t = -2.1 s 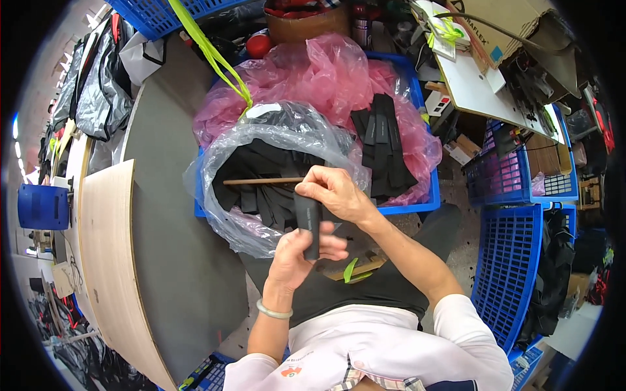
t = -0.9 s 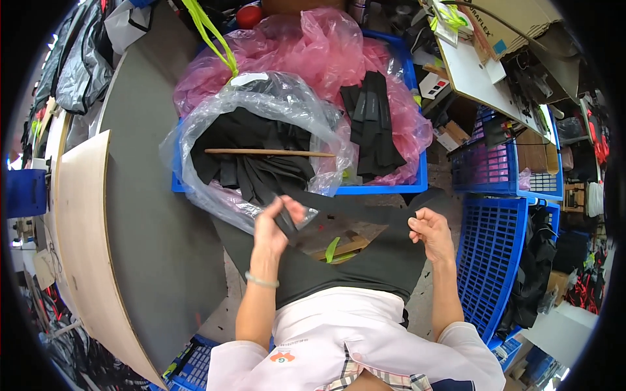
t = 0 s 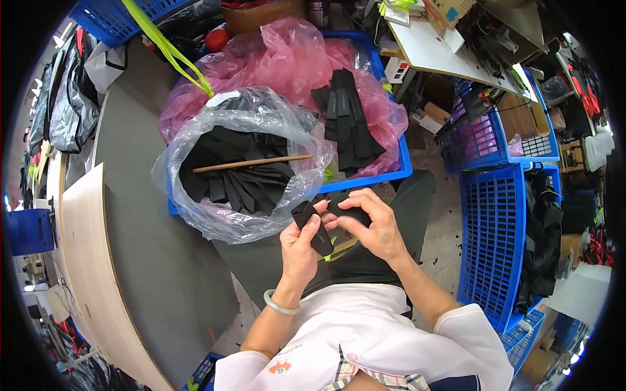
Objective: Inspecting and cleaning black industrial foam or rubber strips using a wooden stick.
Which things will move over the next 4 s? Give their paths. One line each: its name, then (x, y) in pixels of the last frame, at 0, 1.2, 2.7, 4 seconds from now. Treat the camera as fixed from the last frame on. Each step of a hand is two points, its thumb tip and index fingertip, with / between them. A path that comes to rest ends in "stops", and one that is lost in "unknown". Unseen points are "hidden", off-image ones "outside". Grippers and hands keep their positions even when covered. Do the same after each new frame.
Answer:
black rubber sleeve: (312, 228) (295, 221) (328, 226) (346, 112)
black webbing strap: (350, 209) (344, 247) (323, 187) (346, 132)
left hand: (317, 218)/(325, 205) (298, 202)/(295, 203) (345, 220)/(358, 222) (353, 169)/(362, 175)
right hand: (345, 218)/(348, 207) (331, 240)/(335, 233) (331, 197)/(333, 189) (336, 94)/(354, 98)

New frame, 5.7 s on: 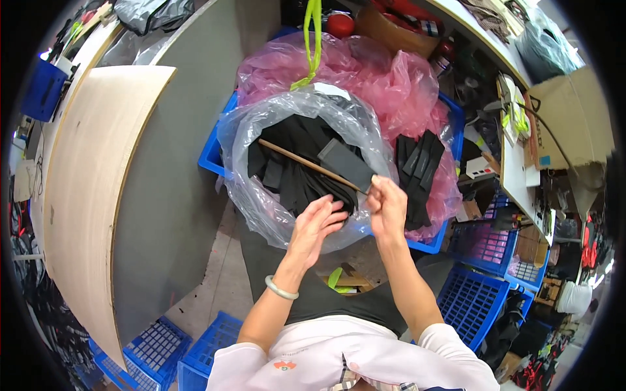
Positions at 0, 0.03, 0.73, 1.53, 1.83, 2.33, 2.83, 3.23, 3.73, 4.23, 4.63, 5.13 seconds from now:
black rubber sleeve: (346, 164) (350, 172) (386, 248) (384, 242) (393, 242) (404, 219) (399, 226) (401, 224) (376, 229) (382, 197) (389, 210) (386, 211)
left hand: (325, 205)/(332, 202) (333, 202)/(341, 199) (382, 245)/(375, 254) (390, 253)/(386, 238) (392, 244)/(395, 242) (402, 230)/(395, 218) (394, 228)/(391, 228) (398, 229)/(394, 228) (375, 231)/(371, 227) (376, 216)/(372, 215) (375, 226)/(373, 225) (385, 221)/(383, 226)
right hand: (378, 175)/(376, 178) (380, 185)/(379, 187) (391, 286)/(393, 279) (398, 244)/(398, 232) (398, 239)/(399, 229) (410, 223)/(412, 212) (409, 230)/(413, 223) (406, 229)/(408, 225) (379, 230)/(378, 228) (391, 213)/(389, 218) (383, 229)/(390, 216) (392, 232)/(400, 208)

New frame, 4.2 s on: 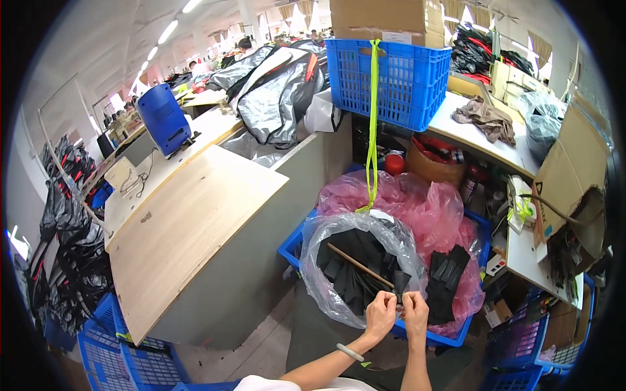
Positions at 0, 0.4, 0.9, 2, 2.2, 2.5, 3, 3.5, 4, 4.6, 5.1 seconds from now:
black rubber sleeve: (400, 284) (405, 295) (399, 289) (395, 288) (394, 293) (397, 303) (398, 301) (400, 296) (402, 289) (398, 300) (395, 299)
left hand: (395, 299)/(393, 300) (395, 307)/(393, 307) (398, 295)/(397, 299) (388, 284)/(386, 286) (387, 293)/(391, 282) (387, 307)/(396, 295) (384, 306)/(389, 302) (389, 300)/(394, 300) (387, 294)/(393, 280) (391, 302)/(401, 291) (385, 290)/(396, 289)
right hand: (405, 295)/(405, 300) (400, 309)/(406, 300) (404, 304)/(410, 288) (404, 289)/(398, 279) (406, 294)/(403, 284) (409, 304)/(407, 295) (408, 302)/(415, 301) (399, 312)/(406, 309) (404, 305)/(408, 307) (418, 301)/(423, 294) (409, 309)/(406, 307)

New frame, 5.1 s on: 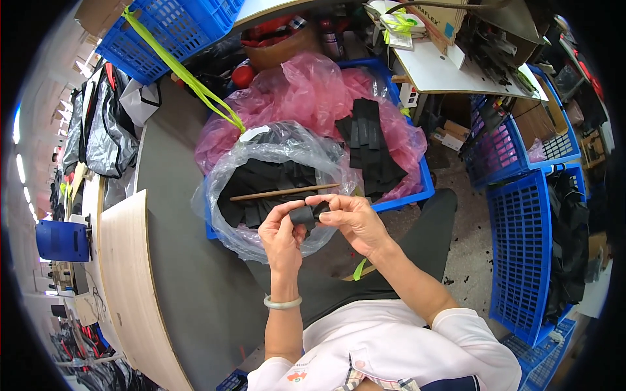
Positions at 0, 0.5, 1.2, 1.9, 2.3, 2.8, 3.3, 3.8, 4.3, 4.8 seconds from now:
black rubber sleeve: (305, 216) (297, 234) (287, 222) (284, 227) (280, 232) (309, 248) (252, 222) (238, 229) (210, 230) (223, 228)
wooden stick: (285, 192) (285, 192) (285, 192) (285, 192) (285, 192) (285, 192) (288, 192) (307, 233) (292, 241) (294, 229)
left hand: (290, 213)/(299, 204) (272, 206)/(289, 226) (273, 200)/(286, 215) (279, 206)/(286, 223) (273, 210)/(279, 227) (297, 224)/(299, 241) (231, 210)/(242, 220) (217, 214)/(230, 226) (200, 215)/(224, 227) (233, 208)/(242, 228)
right hand: (326, 217)/(323, 216) (308, 247)/(312, 246) (295, 231)/(297, 229) (301, 239)/(293, 231) (311, 253)/(294, 238) (317, 254)/(312, 244) (322, 192)/(321, 188) (372, 241)/(358, 231) (352, 268)/(341, 259) (337, 251)/(325, 242)

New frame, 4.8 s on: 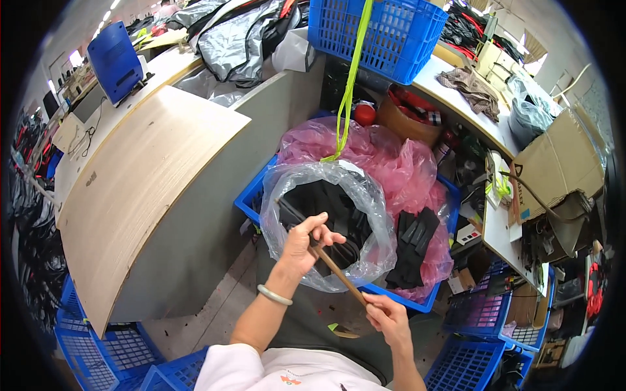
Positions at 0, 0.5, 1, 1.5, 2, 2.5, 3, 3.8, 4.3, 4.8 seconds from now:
black rubber sleeve: (298, 221) (274, 222) (312, 226) (239, 210) (330, 256) (346, 280) (273, 269) (294, 247) (306, 243) (347, 265)
wooden stick: (333, 266) (324, 270) (318, 245) (304, 261) (330, 239) (334, 231) stops
black webbing strap: hidden hidden hidden hidden hidden hidden hidden (319, 251) (349, 284) (375, 274)
left hand: (323, 215)/(316, 236) (302, 218)/(297, 237) (298, 220)/(331, 245) (226, 204)/(249, 216) (336, 258)/(328, 275) (349, 279)/(358, 297) (283, 267)/(295, 274) (303, 245)/(313, 247) (315, 241)/(324, 242) (356, 267)/(365, 266)
right hand: (367, 308)/(363, 295) (373, 311)/(368, 298) (352, 302)/(346, 296) (365, 293)/(362, 286) (355, 238)/(360, 230) (348, 260)/(349, 258) (300, 246)/(312, 248) (328, 251)/(327, 244) (371, 317)/(370, 310) (367, 277)/(379, 269)

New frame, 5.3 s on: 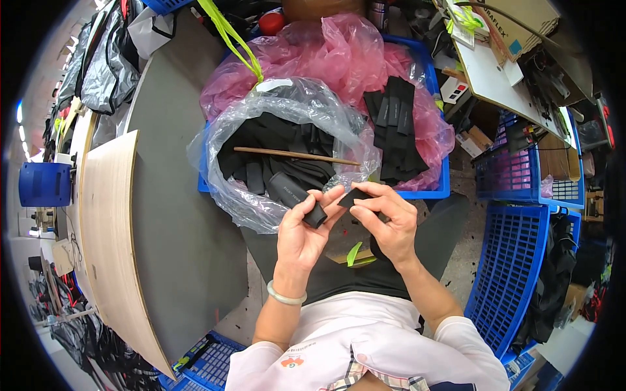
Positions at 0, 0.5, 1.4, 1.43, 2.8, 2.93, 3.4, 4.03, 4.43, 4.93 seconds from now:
black rubber sleeve: (296, 199) (302, 208) (300, 201) (300, 197) (295, 205) (296, 210) (336, 254) (336, 251) (335, 280) (329, 257)
black webbing strap: (366, 205) (373, 218) (347, 250) (345, 249) (337, 234) (341, 246) (346, 250) (361, 242) (370, 255) (373, 264)
left hand: (311, 199)/(319, 194) (311, 199)/(321, 205) (317, 192)/(323, 184) (317, 190)/(322, 182) (314, 187)/(320, 181) (316, 195)/(322, 190) (361, 271)/(366, 267) (362, 263)/(342, 244) (342, 306)/(345, 297) (357, 237)/(333, 246)
right hand: (356, 211)/(361, 202) (359, 212)/(364, 210) (316, 241)/(324, 216) (313, 238)/(320, 213) (333, 246)/(327, 223) (341, 258)/(333, 232) (356, 251)/(347, 239) (364, 279)/(360, 227) (364, 263)/(362, 249) (358, 262)/(372, 259)

